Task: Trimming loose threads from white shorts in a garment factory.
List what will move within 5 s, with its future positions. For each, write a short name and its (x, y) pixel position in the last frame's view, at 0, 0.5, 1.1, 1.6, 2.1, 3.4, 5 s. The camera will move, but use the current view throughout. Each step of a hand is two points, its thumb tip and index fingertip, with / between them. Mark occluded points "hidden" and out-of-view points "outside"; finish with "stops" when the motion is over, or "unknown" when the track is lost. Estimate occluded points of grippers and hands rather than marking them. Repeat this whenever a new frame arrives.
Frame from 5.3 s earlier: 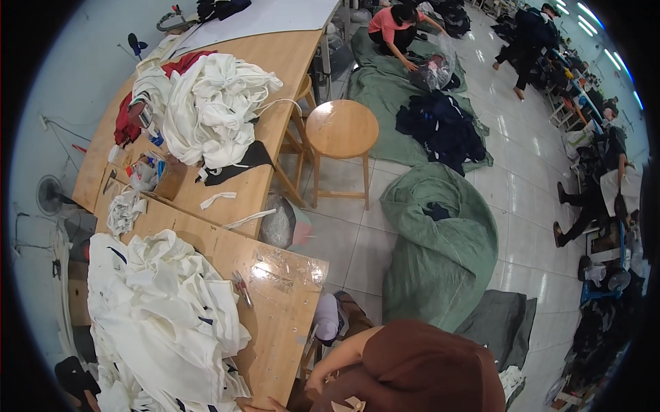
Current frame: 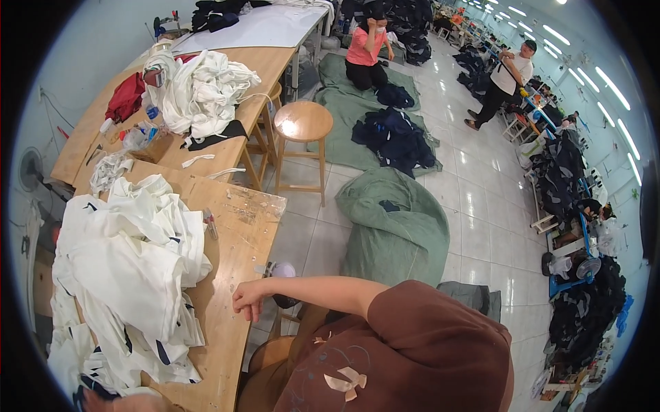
left hand: (114, 401)/(88, 390) (179, 366)/(166, 373) (187, 360)/(170, 369) unknown
right hand: (236, 310)/(238, 315) (236, 309)/(239, 315) (237, 310)/(238, 314) (237, 311)/(238, 315) (240, 310)/(244, 314) (234, 270)/(223, 259) (242, 265)/(231, 250)

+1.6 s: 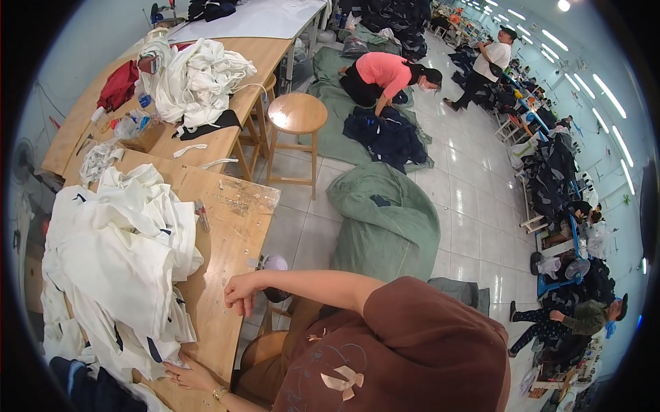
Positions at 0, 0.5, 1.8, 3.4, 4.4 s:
right hand: (230, 303)/(231, 307) (233, 303)/(237, 307) (227, 261)/(217, 250) (236, 256)/(225, 241) (227, 256)/(215, 244)

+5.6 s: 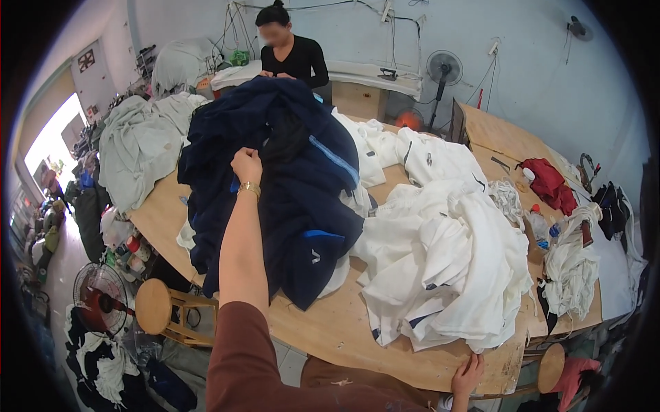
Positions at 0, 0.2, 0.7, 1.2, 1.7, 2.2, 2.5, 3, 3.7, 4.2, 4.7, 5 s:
white shorts with dark side stripes: (485, 268) (485, 268) (485, 268) (485, 268) (485, 268) (485, 268) (485, 268) (485, 268) (491, 275) outside (462, 339) (404, 341)
left hand: (255, 150)/(252, 152) (255, 155)/(254, 157) (346, 279)/(346, 277) (228, 402)/(226, 402) (247, 383)/(235, 378) (261, 302)/(239, 303) (294, 299)/(270, 288) (373, 298)/(354, 277) (380, 289)/(368, 270) (469, 392)/(489, 365) (395, 280)/(388, 255) (349, 353)/(348, 340)
right hand: (466, 365)/(476, 354) (466, 364)/(475, 353) (466, 363)/(475, 352) (468, 349)/(469, 344) (495, 339)/(499, 335) (477, 315)/(485, 314) (501, 335)/(508, 338) (506, 341)/(509, 343) (527, 285)/(528, 289) unknown

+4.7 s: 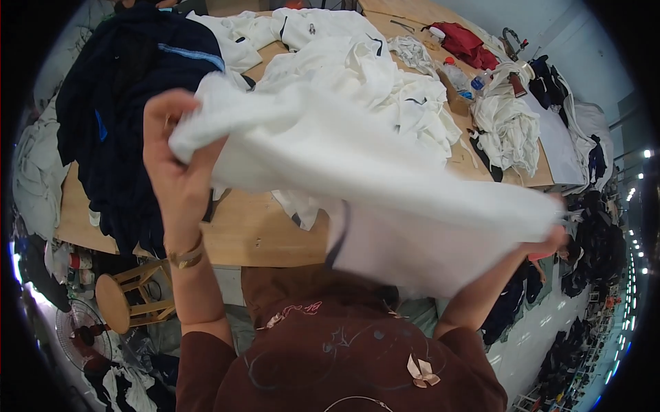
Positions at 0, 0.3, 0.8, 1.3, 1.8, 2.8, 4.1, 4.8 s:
white shorts with dark side stripes: (371, 191) (325, 217) (317, 225) (328, 225) (328, 228) (342, 221) (344, 215) (341, 220)
red thread snips: hidden hidden (292, 185) (332, 206) (372, 228) hidden (418, 216) (363, 202)
left hand: (228, 132)/(200, 103) (262, 250)/(256, 237) (260, 224)/(244, 221) (249, 201)/(248, 196) (308, 253)/(303, 263) (299, 250)/(301, 258) (305, 190)/(301, 179) (336, 207)/(330, 194)
right hand: (546, 234)/(542, 212) (413, 236)/(411, 229) (295, 184)/(295, 168) (419, 245)/(417, 236) (370, 237)/(374, 226) (429, 192)/(418, 187) (400, 209)/(406, 207) (351, 203)/(354, 195)

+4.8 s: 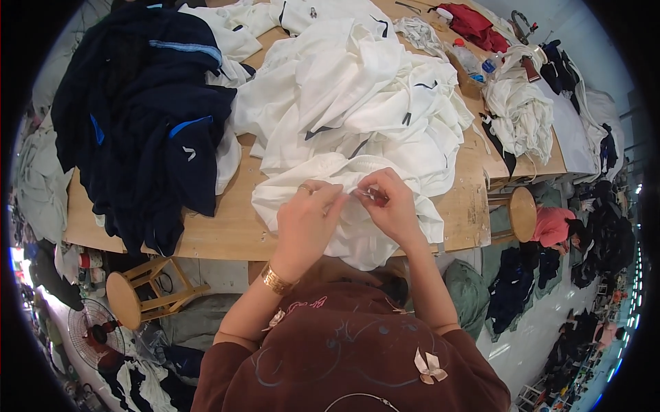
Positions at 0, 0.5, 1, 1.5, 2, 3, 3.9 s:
white shorts with dark side stripes: (351, 211) (349, 211) (351, 213) (350, 214) (345, 208) (333, 210) (347, 220)
red thread snips: (373, 195) (370, 185) (368, 192) (365, 194) hidden hidden (411, 159)
left hand: (344, 200)/(338, 185) (322, 181)/(317, 181) (329, 181)/(330, 178) (334, 188)/(334, 183) (245, 174)/(248, 175) (258, 169)/(280, 161) (292, 178)/(317, 185)
right hand: (360, 195)/(364, 186) (362, 195)/(365, 179) (357, 197)/(375, 197) (352, 201)/(374, 200) (403, 169)/(411, 173) (390, 192)/(392, 180) (411, 164)/(396, 170)

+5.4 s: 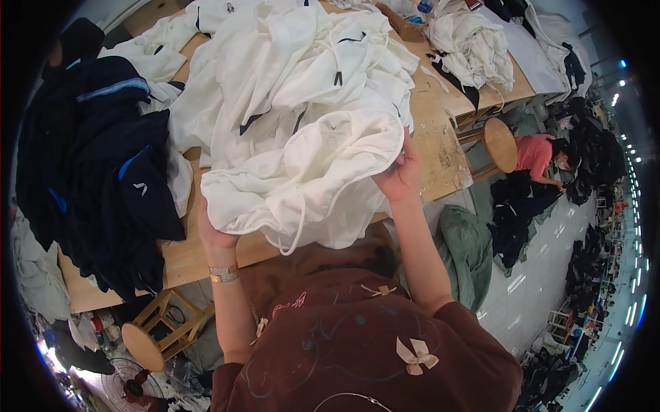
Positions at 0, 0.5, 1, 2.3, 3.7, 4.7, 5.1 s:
white shorts with dark side stripes: (309, 183) (315, 180) (316, 177) (310, 176) (302, 136) (276, 123) (241, 213)
red thread snips: hidden (403, 158) hidden (411, 95) (430, 116) (431, 153) (428, 199)
left hand: (205, 189)/(224, 172) (211, 175)/(227, 159) (222, 176)/(229, 152) (213, 139)/(209, 147) (209, 161)/(208, 160) (189, 150)/(243, 138) (220, 206)/(218, 158)
right hand: (407, 131)/(399, 132) (415, 130)/(416, 148) (419, 130)/(419, 146) (394, 103)/(390, 96) (410, 111)/(415, 111) (296, 167)/(284, 160) (385, 216)/(356, 202)

